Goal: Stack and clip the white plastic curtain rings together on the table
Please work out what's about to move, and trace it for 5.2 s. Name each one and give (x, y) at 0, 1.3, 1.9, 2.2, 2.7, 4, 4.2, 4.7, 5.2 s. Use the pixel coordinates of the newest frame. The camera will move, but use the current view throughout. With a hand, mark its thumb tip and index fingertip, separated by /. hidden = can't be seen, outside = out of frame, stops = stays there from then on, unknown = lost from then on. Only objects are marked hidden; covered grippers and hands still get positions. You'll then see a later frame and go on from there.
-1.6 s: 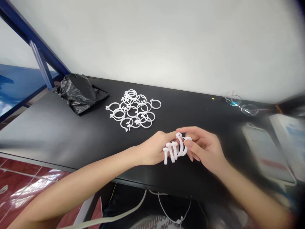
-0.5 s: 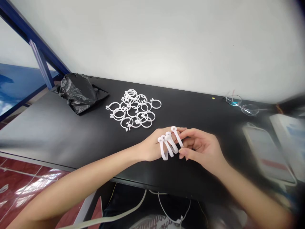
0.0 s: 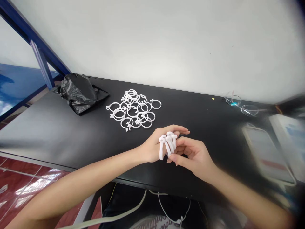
bunch of white curtain rings: (167, 144) (171, 150) (173, 150) (172, 146) (173, 143) (177, 143) (176, 144) (174, 145) (174, 145)
left hand: (183, 134)/(191, 132) (185, 156)/(195, 137) (179, 154)/(191, 135) (183, 153)/(192, 136) (177, 144)/(187, 135) (178, 141)/(186, 141) (178, 142)/(184, 144) (175, 148)/(188, 139) (174, 149)/(191, 141)
right hand: (168, 158)/(169, 152) (172, 146)/(168, 159) (172, 143)/(171, 157) (169, 155)/(168, 154) (163, 159)/(167, 151) (181, 137)/(168, 155) (181, 138)/(168, 156) (175, 142)/(166, 155) (173, 143)/(166, 156)

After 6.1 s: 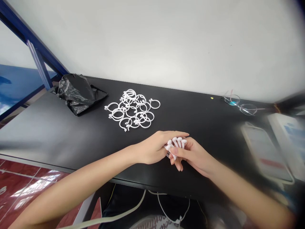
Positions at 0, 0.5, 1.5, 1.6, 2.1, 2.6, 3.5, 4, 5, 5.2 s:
bunch of white curtain rings: (176, 144) (174, 146) (174, 145) (174, 144) (172, 143) (171, 141) (171, 139) (175, 142) (179, 139) (184, 131)
left hand: (174, 147)/(191, 137) (173, 146)/(184, 143) (174, 146)/(171, 147) (174, 144)/(171, 146) (174, 140)/(173, 142) (171, 134)/(167, 139) (168, 135)/(171, 139) (174, 142)/(179, 136) (172, 136)/(167, 141) (175, 133)/(178, 128)
right hand: (168, 148)/(170, 158) (170, 143)/(170, 160) (177, 142)/(170, 159) (175, 142)/(171, 155) (176, 140)/(176, 154) (174, 138)/(177, 150) (180, 142)/(181, 158) (170, 147)/(172, 155) (180, 140)/(175, 155) (186, 134)/(179, 143)

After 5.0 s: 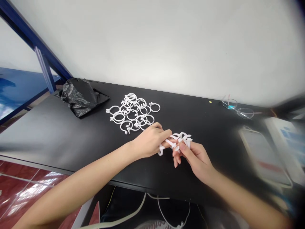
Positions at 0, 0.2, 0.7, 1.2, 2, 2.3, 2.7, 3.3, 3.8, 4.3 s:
bunch of white curtain rings: (178, 141) (183, 134) (177, 141) (184, 137) (189, 136) (195, 122) (145, 104) hidden hidden hidden
pile of white curtain rings: (132, 113) (132, 113) (132, 113) (132, 113) (132, 113) (132, 113) (132, 113) (132, 115) (143, 120) (173, 131)
left hand: (171, 139)/(166, 144) (174, 136)/(177, 131) (169, 135)/(177, 125) (173, 134)/(169, 136) (178, 139)/(169, 140) (178, 143)/(170, 144) (183, 159)/(171, 154) (146, 106)/(146, 107) (148, 107)/(148, 102) (179, 117)/(178, 114)
right hand: (179, 143)/(174, 157) (184, 137)/(178, 146) (166, 154)/(170, 152) (176, 138)/(174, 149) (183, 137)/(183, 156) (187, 123)/(181, 131) (139, 110)/(148, 118) (147, 113)/(151, 97) (142, 125)/(147, 105) (177, 136)/(178, 118)

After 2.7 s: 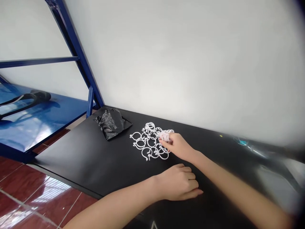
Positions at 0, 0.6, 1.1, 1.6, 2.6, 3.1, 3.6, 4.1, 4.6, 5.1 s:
pile of white curtain rings: (152, 141) (152, 143) (159, 148) (188, 163) (194, 159) stops
white curtain ring: hidden hidden hidden hidden (201, 169) (201, 171) (200, 170) (200, 172) (200, 173) (175, 148)
left hand: (204, 197)/(189, 189) (168, 139)/(166, 139) (166, 137)/(164, 132) (195, 150)/(192, 145) (205, 185)/(206, 161) (203, 187)/(204, 168) (202, 183)/(200, 170) (203, 191)/(204, 169) (204, 192)/(204, 172) (174, 151)/(172, 143)
right hand: (161, 141)/(167, 148) (166, 144)/(168, 129) (161, 154)/(163, 135) (194, 169)/(192, 150) (197, 180)/(200, 164) (198, 181)/(200, 168) (197, 180)/(197, 172) (203, 177)/(201, 176) (205, 179)/(202, 178) (214, 156)/(214, 155)

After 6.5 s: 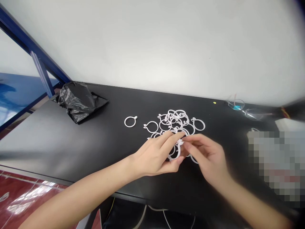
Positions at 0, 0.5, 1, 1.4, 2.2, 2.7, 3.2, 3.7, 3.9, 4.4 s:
white curtain ring: (175, 151) (174, 152) (174, 155) (130, 107) (122, 116) stops
white curtain ring: (152, 127) (152, 127) (152, 127) (152, 127) (154, 126) (164, 138) (184, 142) (182, 145) (182, 148) (182, 151)
left hand: (184, 158)/(186, 137) (177, 153)/(170, 150) (172, 154)/(166, 158) (139, 108)/(135, 103) (146, 127)/(152, 127) (167, 143)/(168, 141) (181, 163)/(183, 140) (180, 156)/(182, 135) (182, 161)/(182, 140) (181, 162)/(182, 146)
right hand: (182, 146)/(181, 143) (177, 153)/(177, 151) (177, 157)/(177, 159) (187, 142)/(187, 138) (191, 139)/(188, 140) (177, 151)/(179, 137) (182, 151)/(188, 136) (184, 148)/(181, 140) (187, 149)/(182, 142) (188, 151)/(184, 150)

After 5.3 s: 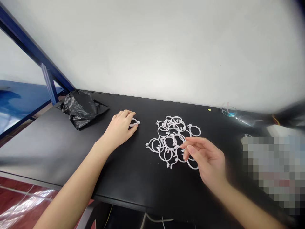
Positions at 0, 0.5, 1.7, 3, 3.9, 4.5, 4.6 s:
white curtain ring: (154, 145) (154, 145) (179, 151) (170, 160) (135, 123) stops
left hand: (137, 123)/(138, 116) (156, 152)/(159, 141) (177, 161)/(181, 149) (176, 161)/(171, 156) (144, 125)/(143, 124) (152, 139)/(155, 138) (156, 141)/(158, 138)
right hand: (188, 147)/(186, 141) (187, 147)/(185, 144) (175, 154)/(171, 152) (175, 164)/(171, 164) (179, 158)/(178, 152) (179, 156)/(178, 151) (179, 154)/(178, 147)

